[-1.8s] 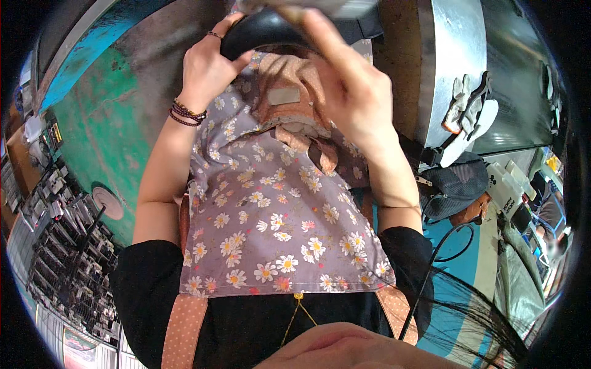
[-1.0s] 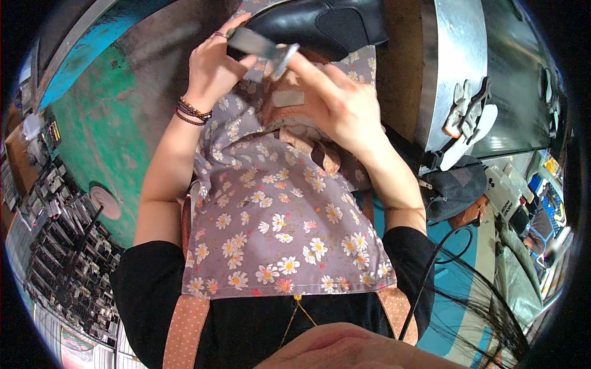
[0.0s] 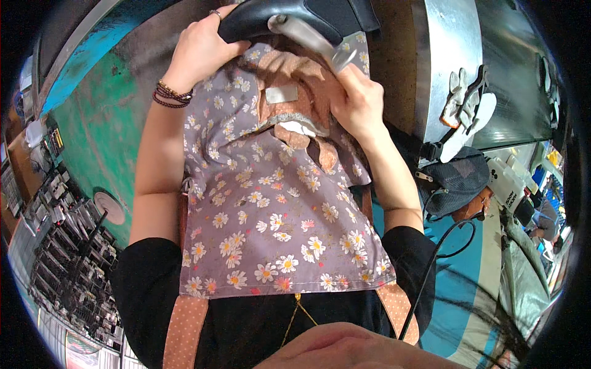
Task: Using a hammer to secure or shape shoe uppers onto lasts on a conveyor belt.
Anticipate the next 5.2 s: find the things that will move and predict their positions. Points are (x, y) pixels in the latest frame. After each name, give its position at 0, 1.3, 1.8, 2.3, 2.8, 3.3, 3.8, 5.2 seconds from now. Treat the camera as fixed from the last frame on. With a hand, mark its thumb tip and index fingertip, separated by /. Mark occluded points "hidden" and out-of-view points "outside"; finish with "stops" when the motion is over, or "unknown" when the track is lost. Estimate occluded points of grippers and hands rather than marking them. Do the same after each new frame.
metal cobbler's hammer with wooden handle: (319, 48) (367, 48) (335, 79) (287, 71) (415, 56) (388, 67) (368, 70) (391, 53)
black leather boot on a last: (300, 17) (272, 58) (277, 58) (284, 43) (248, 62) (297, 49) (284, 57) (295, 62)
left hand: (247, 41)/(242, 8) (266, 83)/(274, 78) (279, 78)/(277, 68) (270, 77)/(273, 68) (183, 30)/outside outside outside outside
right hand: (325, 79)/(320, 51) (354, 96)/(374, 67) (331, 112)/(334, 85) (311, 100)/(298, 69) (378, 99)/(419, 81) (365, 116)/(384, 89) (373, 124)/(373, 93) (373, 107)/(378, 92)

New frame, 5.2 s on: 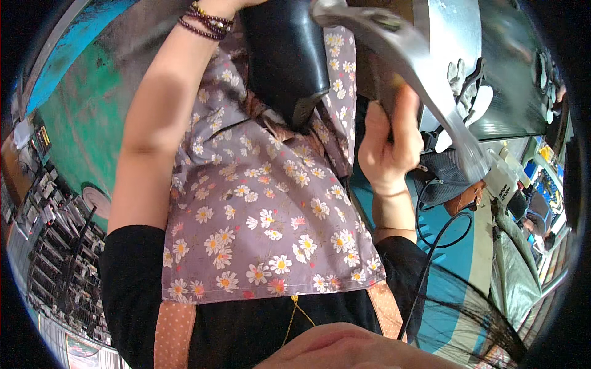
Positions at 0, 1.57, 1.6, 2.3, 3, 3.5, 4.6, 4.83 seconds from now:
metal cobbler's hammer with wooden handle: (392, 44) (397, 38) (388, 39) (365, 12) outside outside (336, 0) (357, 0)
right hand: (370, 100)/(377, 85) (362, 90)/(377, 67) (362, 91)/(376, 69) (342, 43)/(351, 18) (339, 41)/(346, 8) (332, 24)/outside (357, 40)/(351, 4) (372, 36)/outside

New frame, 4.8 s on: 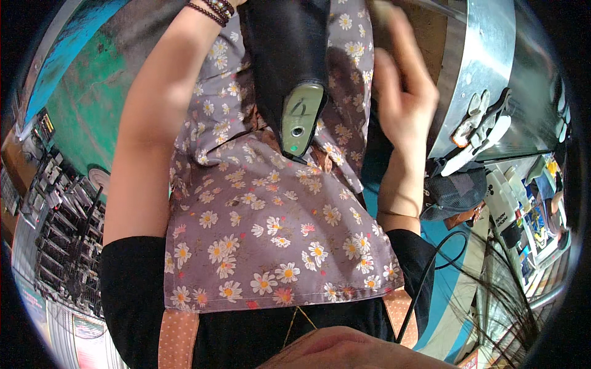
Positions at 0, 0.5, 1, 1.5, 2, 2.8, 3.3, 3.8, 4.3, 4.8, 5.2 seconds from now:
metal cobbler's hammer with wooden handle: (380, 11) (395, 7) (330, 8) (408, 18) (348, 16) (379, 34) (302, 12) (290, 5) (278, 3) stops
right hand: (393, 55)/(405, 13) (392, 47)/(401, 5) (355, 39)/outside (416, 67)/(446, 24) (401, 62)/(385, 15) (366, 63)/(375, 37) (308, 38)/(312, 7) (300, 29)/(301, 0) (292, 26)/outside (288, 30)/outside (287, 27)/outside

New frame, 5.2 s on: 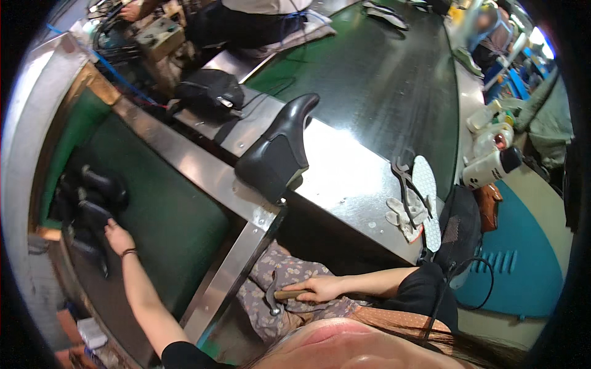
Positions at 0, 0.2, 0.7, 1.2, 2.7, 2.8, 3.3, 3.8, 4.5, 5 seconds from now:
metal cobbler's hammer with wooden handle: (284, 294) (285, 291) (280, 287) (282, 281) (314, 290) (335, 283) (311, 292) (324, 292) (326, 293) (299, 303)
black leather boot on a last: (96, 216) (111, 225) (142, 306) outside (284, 341) (296, 349) (295, 325) (296, 340) (299, 335) (300, 328)
left hand: (116, 228)/(111, 219) (137, 248)/(128, 237) (129, 316)/(113, 315) unknown
right hand: (300, 300)/(283, 288) (301, 296)/(286, 284) (296, 293)/(285, 280) (292, 289)/(286, 279) (320, 311)/(317, 309) (335, 306)/(330, 304) (333, 309)/(321, 293) (338, 313)/(327, 305) (331, 314)/(321, 308) (322, 311)/(304, 309)

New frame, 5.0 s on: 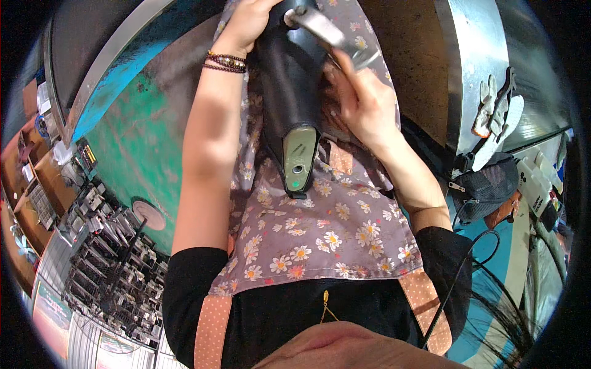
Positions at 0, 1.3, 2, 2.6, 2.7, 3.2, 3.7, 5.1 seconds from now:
metal cobbler's hammer with wooden handle: (328, 37) (335, 31) (371, 35) (338, 64) (330, 59) (288, 37) (350, 29) (309, 38)
black leather boot on a last: (292, 78) (293, 82) (291, 77) (294, 85) (288, 91) (293, 94) (290, 85) (289, 83)
left hand: outside outside (311, 2)/outside (316, 6)/outside (313, 6)/(311, 0) (322, 8)/outside (316, 4)/outside outside
right hand: (341, 80)/(332, 47) (345, 74)/(342, 46) (376, 85)/(384, 49) (374, 108)/(362, 60) (365, 106)/(349, 57) (352, 83)/(320, 41) (378, 83)/(362, 41) (333, 78)/(316, 41)

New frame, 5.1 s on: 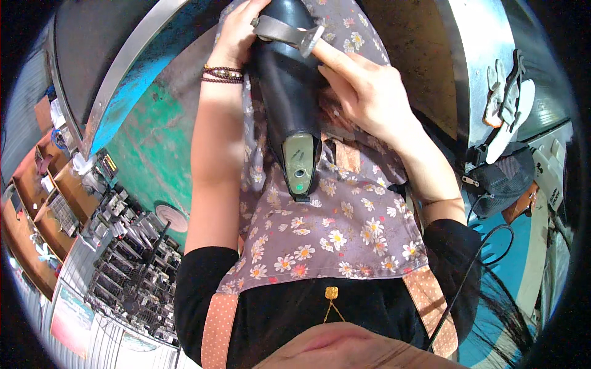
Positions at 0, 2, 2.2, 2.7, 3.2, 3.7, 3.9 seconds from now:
metal cobbler's hammer with wooden handle: (297, 39) (324, 38) (343, 30) (306, 60) (357, 64) (333, 58) (328, 56)
black leather boot on a last: (288, 85) (290, 83) (282, 79) (286, 85) (269, 84) outside outside
left hand: outside (280, 3)/(283, 2) (282, 8)/(286, 4) (291, 6)/outside (255, 10)/outside unknown
right hand: (329, 76)/(303, 42) (346, 84)/(335, 40) (360, 82)/(357, 39) (352, 106)/(331, 64) (372, 101)/(368, 65) (355, 93)/(346, 55) (352, 87)/(343, 53)

